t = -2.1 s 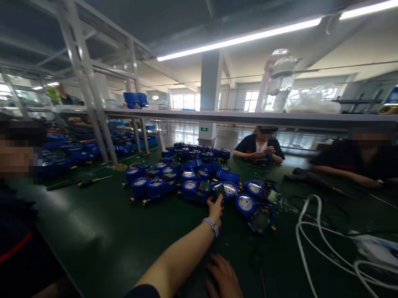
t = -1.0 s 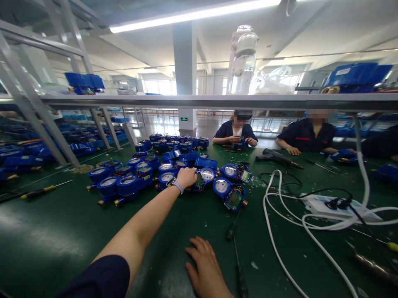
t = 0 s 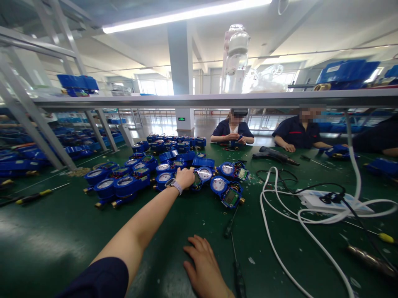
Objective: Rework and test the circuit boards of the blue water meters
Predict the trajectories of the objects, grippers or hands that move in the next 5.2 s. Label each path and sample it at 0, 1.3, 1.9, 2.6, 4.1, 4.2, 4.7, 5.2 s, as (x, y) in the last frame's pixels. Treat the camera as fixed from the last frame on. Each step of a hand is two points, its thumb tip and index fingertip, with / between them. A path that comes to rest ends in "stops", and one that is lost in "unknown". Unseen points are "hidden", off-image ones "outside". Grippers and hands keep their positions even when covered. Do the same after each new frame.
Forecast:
blue water meter with brass fittings: (226, 191) (227, 193) (221, 208) (174, 220) (188, 219) stops
blue circuit board holder with display: (231, 197) (230, 198) (233, 211) (188, 212) (197, 205) stops
left hand: (196, 176)/(194, 171) (233, 185)/(231, 179) (226, 204)/(218, 195) (179, 201)/(170, 214) (186, 212)/(188, 210) (186, 212)/(190, 209) (186, 212)/(193, 208) (184, 218)/(194, 215)
right hand: (188, 264)/(183, 250) (187, 265)/(182, 250) (188, 260)/(182, 247) (189, 248)/(195, 253) (198, 235)/(205, 219) stops

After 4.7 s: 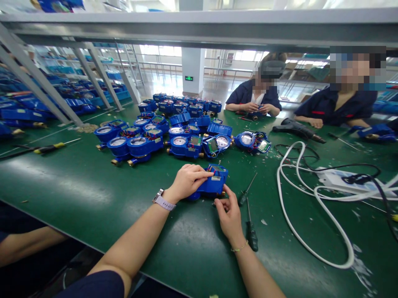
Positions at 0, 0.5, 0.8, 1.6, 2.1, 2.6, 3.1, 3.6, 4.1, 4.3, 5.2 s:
blue water meter with brass fittings: (207, 183) (208, 184) (208, 187) (206, 191) (202, 191) (214, 211) (212, 214) (210, 217) (211, 216) (212, 216) (214, 213)
blue circuit board holder with display: (218, 171) (219, 172) (220, 179) (221, 188) (214, 186) (237, 219) (226, 245) (209, 252) (212, 253) (212, 253) (218, 267)
left hand: (207, 178)/(214, 175) (206, 182)/(215, 181) (203, 194)/(216, 194) (203, 204)/(211, 210) (197, 193)/(196, 175) (212, 228)/(213, 200) (205, 230)/(211, 209) (199, 225)/(210, 213) (198, 226)/(209, 216) (199, 227)/(208, 216) (198, 220)/(207, 209)
right hand: (217, 199)/(223, 186) (217, 200)/(225, 185) (222, 200)/(231, 186) (225, 198)/(229, 184) (227, 199)/(229, 187) (234, 220)/(244, 202) (222, 252)/(235, 235) (210, 274)/(200, 265) (211, 269)/(214, 252) (213, 267)/(211, 262) (223, 277)/(215, 268)

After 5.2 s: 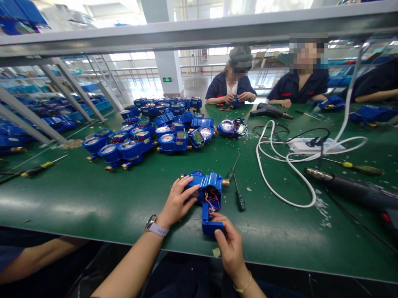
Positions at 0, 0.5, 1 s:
blue circuit board holder with display: (213, 223) (196, 216) (204, 218)
left hand: (193, 197)/(198, 186) (199, 214)/(201, 200) (198, 210)/(203, 200)
right hand: (217, 228)/(211, 225) (199, 244)/(197, 225) (208, 222)/(212, 211)

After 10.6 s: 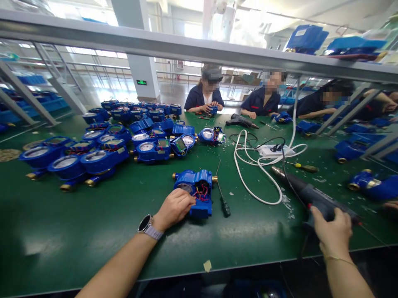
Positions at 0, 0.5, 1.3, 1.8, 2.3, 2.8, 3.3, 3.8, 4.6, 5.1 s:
blue circuit board holder with display: (200, 209) (203, 213) (198, 221) (198, 222) (196, 225) (196, 224) (194, 226) (194, 223) (198, 222) (198, 224)
left hand: (193, 204)/(195, 204) (194, 210)/(195, 210) (192, 204)/(191, 206) (193, 211)/(191, 209) (192, 205)/(189, 209) (183, 200)/(179, 209) (195, 220)/(198, 212) (195, 218)/(198, 212) stops
right hand: (313, 201)/(328, 197) (197, 227)/(207, 197) (198, 226)/(203, 205) (196, 228)/(202, 206) (195, 231)/(198, 210) (196, 230)/(199, 208) (199, 219)/(198, 215) (198, 213)/(199, 217) (201, 206)/(200, 211) (196, 207)/(198, 209)

